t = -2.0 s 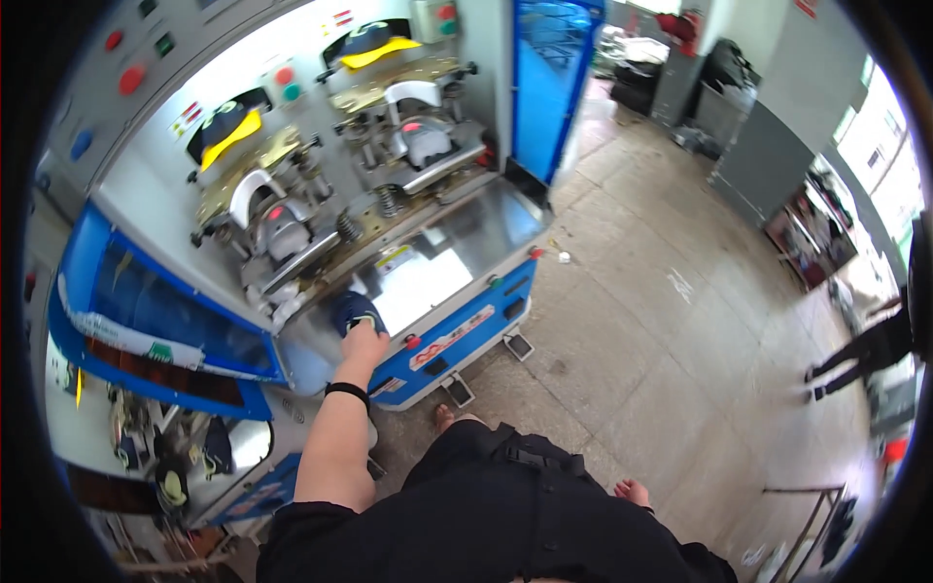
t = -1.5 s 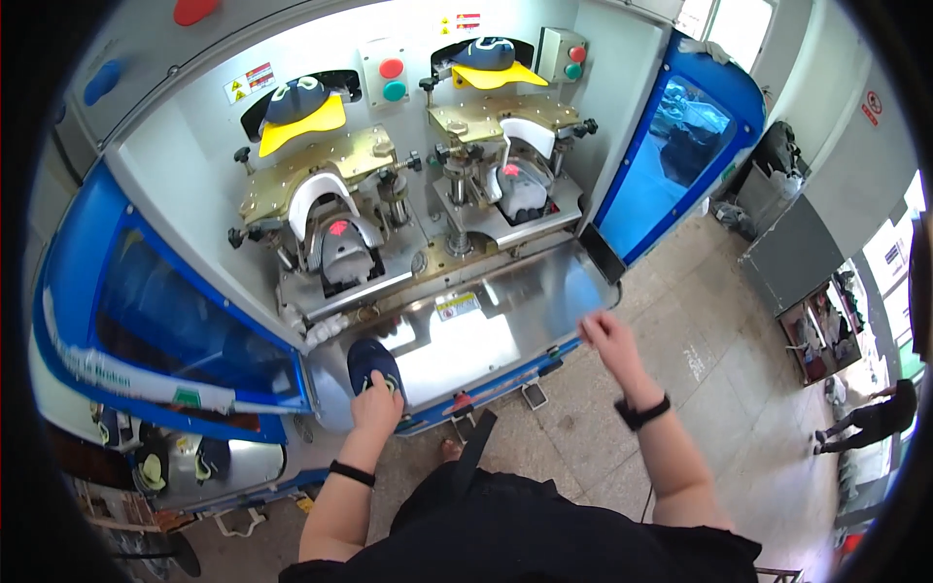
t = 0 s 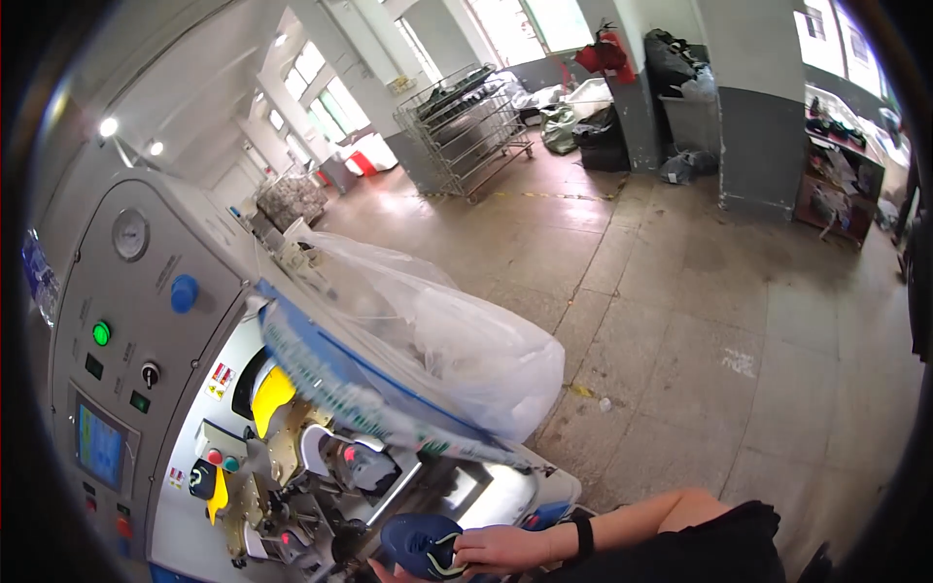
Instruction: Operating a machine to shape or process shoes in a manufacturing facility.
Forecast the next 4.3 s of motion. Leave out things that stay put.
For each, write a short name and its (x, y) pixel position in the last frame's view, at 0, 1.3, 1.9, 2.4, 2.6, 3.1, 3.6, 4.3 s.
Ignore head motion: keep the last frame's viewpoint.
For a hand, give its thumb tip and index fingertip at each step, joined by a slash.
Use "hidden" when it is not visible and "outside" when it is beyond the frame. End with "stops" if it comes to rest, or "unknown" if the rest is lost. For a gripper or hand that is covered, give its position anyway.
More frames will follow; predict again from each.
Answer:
navy shoe upper with lime lining: (424, 544) (464, 533) (466, 522) (463, 515) (461, 522) (474, 542) (468, 535) (464, 528)
left hand: (368, 555)/(402, 528) (411, 566)/(430, 554) (408, 565)/(421, 546) (412, 556)/(422, 537) (396, 562)/(405, 540) (432, 558)/(419, 542) (396, 560)/(424, 559) (401, 560)/(417, 540)
right hand: (474, 570)/(459, 566) (532, 553)/(511, 547) (539, 552)/(523, 544) stops

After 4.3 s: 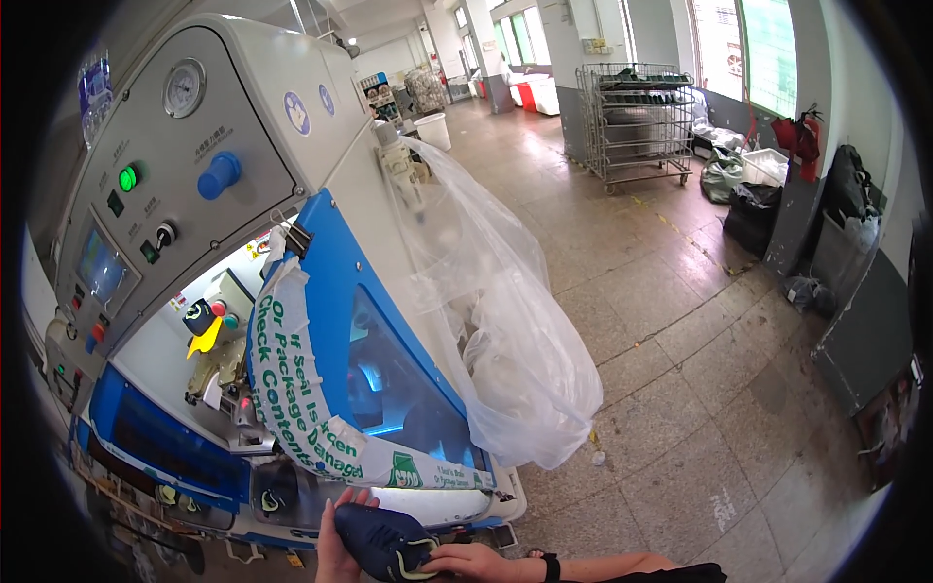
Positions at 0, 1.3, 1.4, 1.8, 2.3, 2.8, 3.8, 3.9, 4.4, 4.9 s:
navy shoe upper with lime lining: (386, 541) (410, 542) (412, 543) (421, 546) (419, 547) (417, 545) (289, 440) (290, 417) (309, 393) (310, 395)
left hand: (323, 500)/(351, 490) (378, 569)/(374, 535) (377, 571)/(375, 537) (374, 558)/(379, 542) (383, 556)/(390, 545) (377, 555)/(382, 546) (328, 473)/(340, 454) (331, 449)/(343, 434) (342, 423)/(357, 425) (342, 421)/(359, 424)
right hand: (436, 582)/(427, 569) (429, 521)/(427, 511) (430, 518)/(425, 514) (441, 518)/(426, 524) (450, 538)/(425, 526) (445, 527)/(431, 529) (326, 468)/(319, 434) (317, 455)/(310, 422) (332, 425)/(328, 405) (332, 423)/(328, 404)

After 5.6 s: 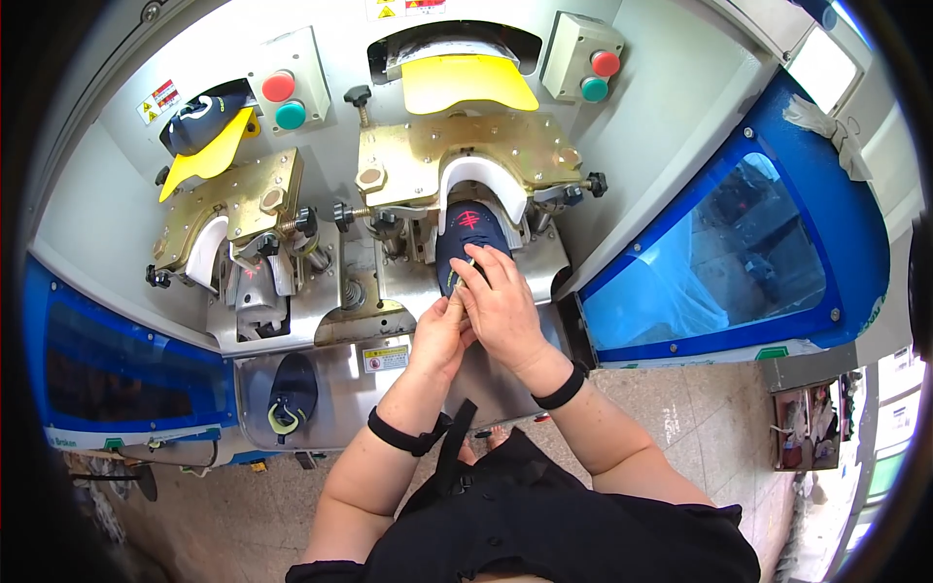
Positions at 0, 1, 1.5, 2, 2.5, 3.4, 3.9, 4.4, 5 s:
navy shoe upper with lime lining: (292, 396) (292, 396) (292, 396) (377, 385) (428, 327) (466, 49) stops
navy shoe upper with lime lining: (472, 248) (477, 249) (476, 261) (484, 266) stops
left hand: (453, 284)/(469, 290) (448, 285)/(466, 300) (332, 369)/(319, 356) (359, 404)/(335, 400) (378, 452)/(365, 425) (344, 498)/(349, 490) (385, 482)/(387, 476) (419, 473)/(419, 470) (372, 422)/(373, 419)
right hand: (463, 290)/(460, 262) (457, 283)/(468, 241) (466, 300)/(481, 251) (442, 444)/(431, 432) (471, 402)/(482, 396) (541, 123)/(545, 107) (479, 389)/(472, 401) (509, 401)/(503, 409) (452, 460)/(443, 455)

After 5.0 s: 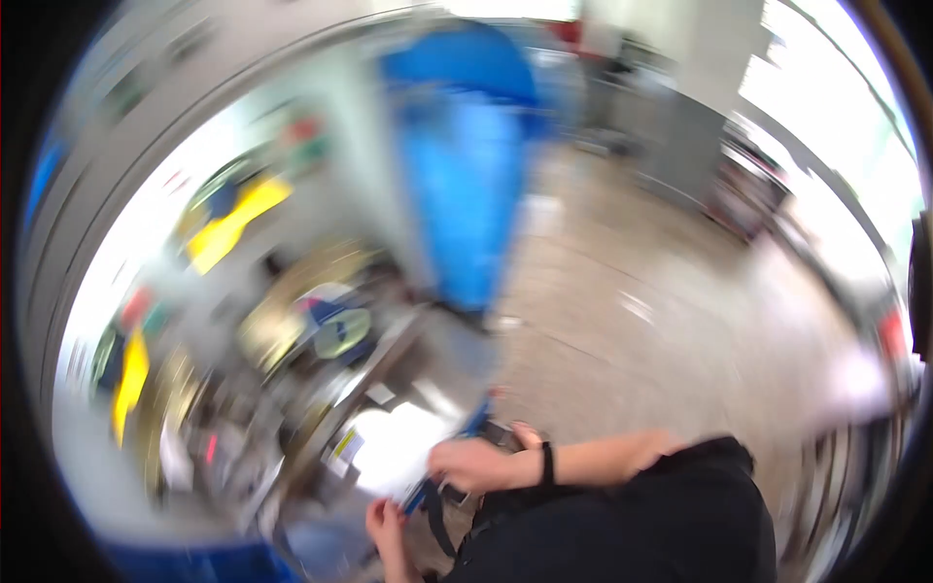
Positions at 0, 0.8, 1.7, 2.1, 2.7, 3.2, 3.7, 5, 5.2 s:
bunch of navy shoe uppers: hidden hidden hidden hidden hidden hidden (867, 452) (857, 471) (853, 474)
left hand: (388, 501)/(387, 499) (452, 448)/(436, 446) (685, 422)/(680, 416) (756, 410)/(750, 404) (829, 428)/(826, 423) (848, 432)/(846, 429) (864, 438)/(864, 429) (870, 456)/(868, 447) (866, 454)/(863, 446)
right hand: (449, 473)/(438, 475) (636, 514)/(633, 515) (806, 526)/(809, 523) (844, 496)/(845, 497) (860, 490)/(853, 493) unknown

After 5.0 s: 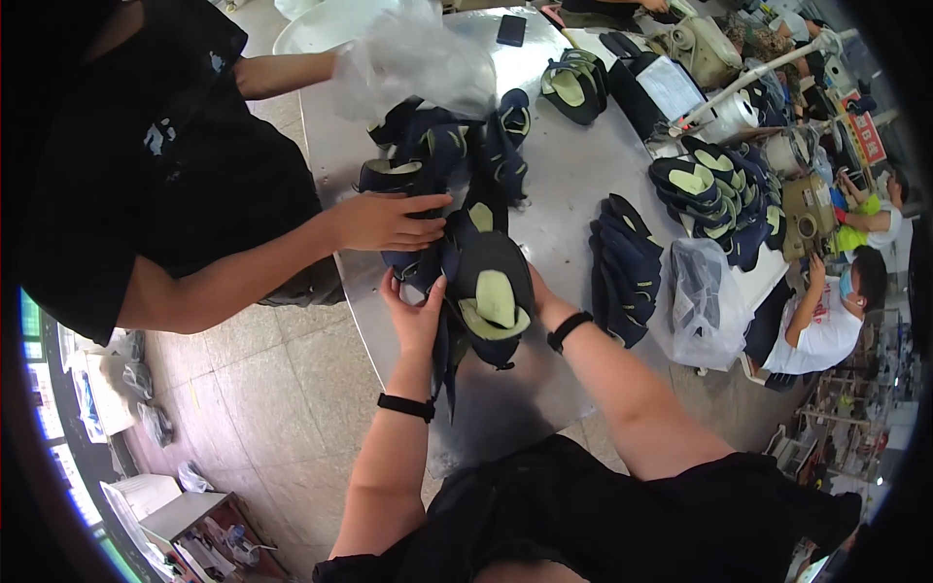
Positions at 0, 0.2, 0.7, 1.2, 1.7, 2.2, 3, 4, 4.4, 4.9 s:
bunch of navy shoe uppers: (481, 284) (490, 289) (484, 302) (490, 295) (488, 306) (521, 326) outside outside outside outside
left hand: (441, 277)/(392, 267) (432, 287)/(398, 292) (471, 355)/(427, 360) (489, 320)/(432, 333) (471, 348)/(459, 334) (497, 372)/(488, 352) (679, 578)/(686, 565) outside outside outside
right hand: (491, 266)/(483, 249) (506, 279)/(502, 261) (505, 296)/(508, 265) (523, 281)/(518, 280) (507, 320)/(510, 307) (534, 353)/(548, 330) outside outside outside outside

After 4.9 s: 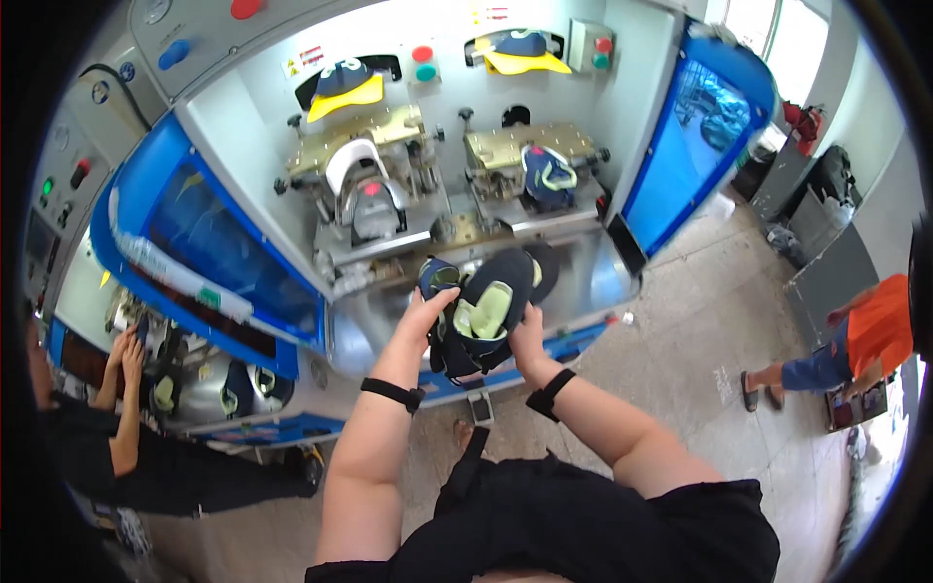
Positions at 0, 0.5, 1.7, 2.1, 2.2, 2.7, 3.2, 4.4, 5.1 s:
navy shoe upper with lime lining: (343, 77) (343, 77) (355, 214) (367, 212) (368, 215) (366, 214) (357, 203) stops
bunch of navy shoe uppers: (484, 309) (486, 258) (448, 237) stops
left hand: (454, 291)/(447, 283) (479, 308)/(443, 259) (364, 255)/(375, 247) (355, 242)/(372, 241) (349, 244)/(367, 243) (355, 243)/(370, 242) (362, 233)/(371, 235) (359, 229)/(370, 233) (358, 236)/(374, 250)
right hand: (502, 313)/(511, 297) (528, 288)/(547, 272) (374, 260)/(377, 252) (501, 243)/(513, 219) (633, 273)/(663, 283) (494, 250)/(492, 232) (358, 230)/(356, 208) (355, 226)/(353, 207) (355, 225)/(371, 203)

